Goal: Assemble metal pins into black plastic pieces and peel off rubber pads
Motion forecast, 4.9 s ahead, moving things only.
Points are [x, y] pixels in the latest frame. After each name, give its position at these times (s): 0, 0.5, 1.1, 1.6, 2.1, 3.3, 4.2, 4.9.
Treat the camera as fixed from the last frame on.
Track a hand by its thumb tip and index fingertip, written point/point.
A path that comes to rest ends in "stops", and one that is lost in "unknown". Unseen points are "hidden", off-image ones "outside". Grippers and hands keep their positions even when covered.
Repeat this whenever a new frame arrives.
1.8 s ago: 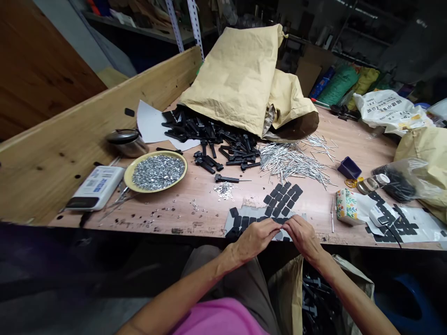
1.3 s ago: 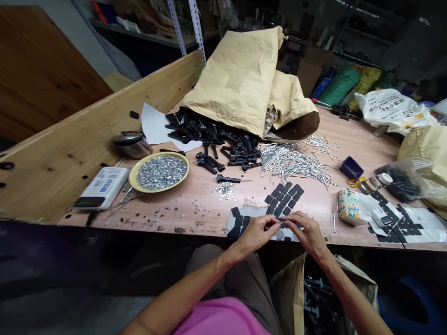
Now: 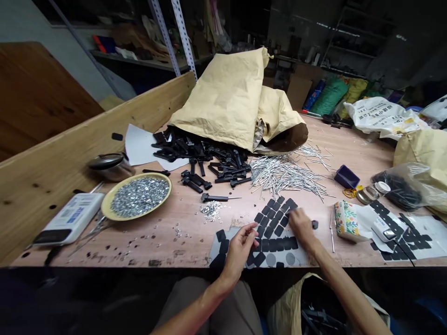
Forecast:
thin metal pin: hidden [294, 203] [277, 214] [282, 225] hidden hidden hidden hidden
black plastic piece with metal pin: [215, 197] [215, 197] [215, 197] [215, 197] hidden [214, 230] [202, 233] [199, 232]
left hand: [257, 230]/[256, 224] [259, 227]/[260, 222] [256, 227]/[259, 223] [235, 213]/[242, 206] unknown
right hand: [293, 214]/[289, 218] [290, 215]/[285, 220] [283, 220]/[280, 223] [289, 227]/[287, 230] unknown

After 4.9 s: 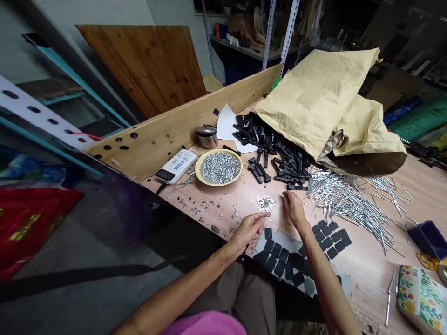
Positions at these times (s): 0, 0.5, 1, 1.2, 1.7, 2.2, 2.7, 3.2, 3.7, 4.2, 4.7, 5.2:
black plastic piece with metal pin: [256, 228] [258, 228] [272, 226] [274, 228] [278, 232] [286, 242] [292, 251] [301, 257] [308, 262] [305, 263] [308, 259] [308, 264]
left hand: [270, 216]/[270, 214] [272, 217]/[272, 215] [282, 222]/[284, 219] [285, 226]/[287, 222] [287, 232]/[289, 225] [291, 244]/[295, 242] [291, 252]/[298, 251] [295, 259]/[305, 256] [304, 262]/[310, 258] [303, 266]/[310, 264] [299, 263]/[307, 262] [307, 264]/[313, 266]
right hand: [285, 198]/[280, 196] [285, 200]/[281, 201] [286, 214]/[291, 212] [289, 220]/[295, 217] [292, 232]/[291, 226] [297, 241]/[291, 239] [302, 255]/[294, 253] [309, 258]/[300, 260] [318, 261]/[304, 255] [314, 266]/[303, 262] [318, 263]/[312, 274] [319, 266]/[308, 266]

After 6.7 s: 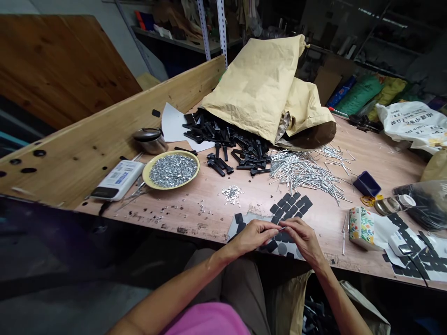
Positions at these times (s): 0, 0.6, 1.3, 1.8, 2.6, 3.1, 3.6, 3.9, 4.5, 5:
black plastic piece with metal pin: [278, 229] [282, 227] [285, 222] [286, 221] [285, 217] [286, 218] [285, 220] [286, 218] stops
left hand: [280, 230]/[283, 236] [282, 230]/[288, 231] [284, 225]/[290, 224] [286, 223]/[292, 223] [287, 217]/[293, 216] [288, 220]/[292, 222] [289, 221]/[291, 222] [290, 216]/[293, 216] [287, 218]/[293, 217] [280, 218]/[291, 213]
right hand: [286, 227]/[277, 223] [289, 228]/[280, 224] [292, 222]/[282, 217] [294, 220]/[284, 216] [292, 213]/[288, 210] [294, 217]/[288, 215] [295, 220]/[286, 216] [295, 215]/[286, 209] [293, 214]/[290, 215] [291, 214]/[290, 220]

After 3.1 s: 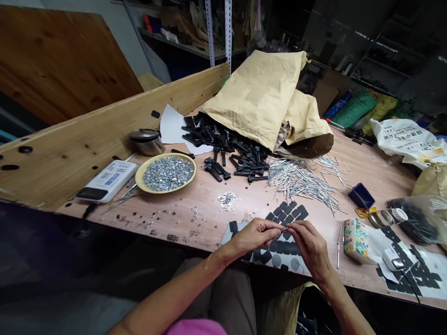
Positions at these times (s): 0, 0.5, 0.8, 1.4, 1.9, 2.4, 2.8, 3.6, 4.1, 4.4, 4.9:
black plastic piece with metal pin: [282, 230] [281, 232] [282, 230] [284, 227] [283, 226] [284, 225] [268, 227] [240, 215] [201, 227] [204, 223] [228, 217]
left hand: [284, 232]/[288, 233] [285, 233]/[287, 233] [287, 229]/[289, 228] [283, 230]/[289, 229] [276, 230]/[288, 224] [279, 229]/[290, 224] [281, 217]/[285, 215] [250, 192]/[249, 191] [212, 203]/[215, 200] [218, 205]/[223, 204] [232, 210]/[242, 207]
right hand: [291, 229]/[285, 227] [292, 233]/[282, 228] [292, 227]/[283, 221] [290, 226]/[286, 227] [288, 226]/[286, 231] [292, 223]/[288, 234] [298, 219]/[295, 226] [280, 220]/[279, 219] [241, 198]/[238, 199] [239, 194]/[237, 198] [238, 204]/[238, 206]

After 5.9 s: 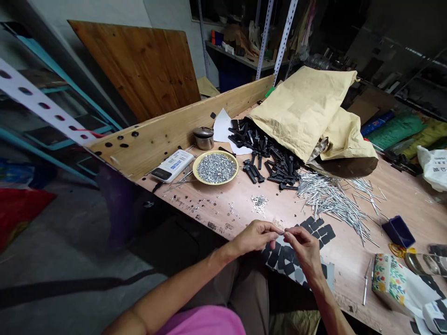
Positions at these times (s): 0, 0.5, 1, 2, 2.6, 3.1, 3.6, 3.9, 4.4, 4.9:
black plastic piece with metal pin: [278, 233] [281, 240] [288, 239] [329, 245] [325, 232] [328, 232] [312, 238] [309, 242] hidden hidden
left hand: [280, 235]/[285, 236] [282, 241]/[285, 244] [283, 244]/[292, 243] [294, 237]/[291, 224] [261, 235]/[261, 224] [261, 234]/[263, 224] [261, 235]/[263, 225] [260, 235]/[261, 225] [260, 232]/[264, 220] [251, 210]/[255, 199]
right hand: [284, 232]/[283, 233] [287, 240]/[284, 241] [293, 237]/[290, 246] [327, 241]/[321, 240] [320, 239]/[313, 241] [323, 235]/[317, 237] [317, 239]/[310, 244] [316, 238]/[312, 244] unknown

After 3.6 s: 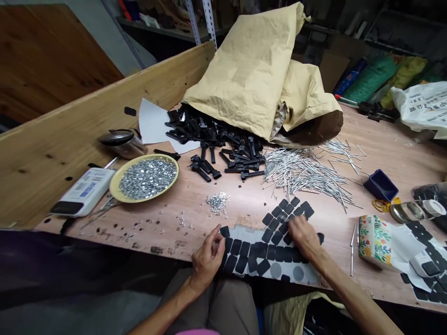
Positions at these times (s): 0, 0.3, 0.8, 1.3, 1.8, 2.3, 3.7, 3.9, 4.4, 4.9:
black plastic piece with metal pin: [291, 220] [284, 226] hidden hidden hidden hidden hidden hidden hidden hidden
bunch of black plastic pieces: [205, 167] [205, 167] [205, 167] [205, 167] [205, 167] [204, 162] [198, 181] [198, 182] [224, 198] [230, 198]
black plastic piece: hidden hidden hidden hidden hidden hidden [221, 147] [216, 142] [239, 200] [257, 211]
left hand: [222, 238]/[222, 225] [221, 238]/[222, 225] [219, 235]/[224, 218] [192, 215]/[197, 200] [184, 186]/[203, 192] [192, 186]/[194, 176] [207, 180]/[210, 181] [203, 178]/[210, 178] [230, 200]/[241, 195] [244, 199]/[244, 195]

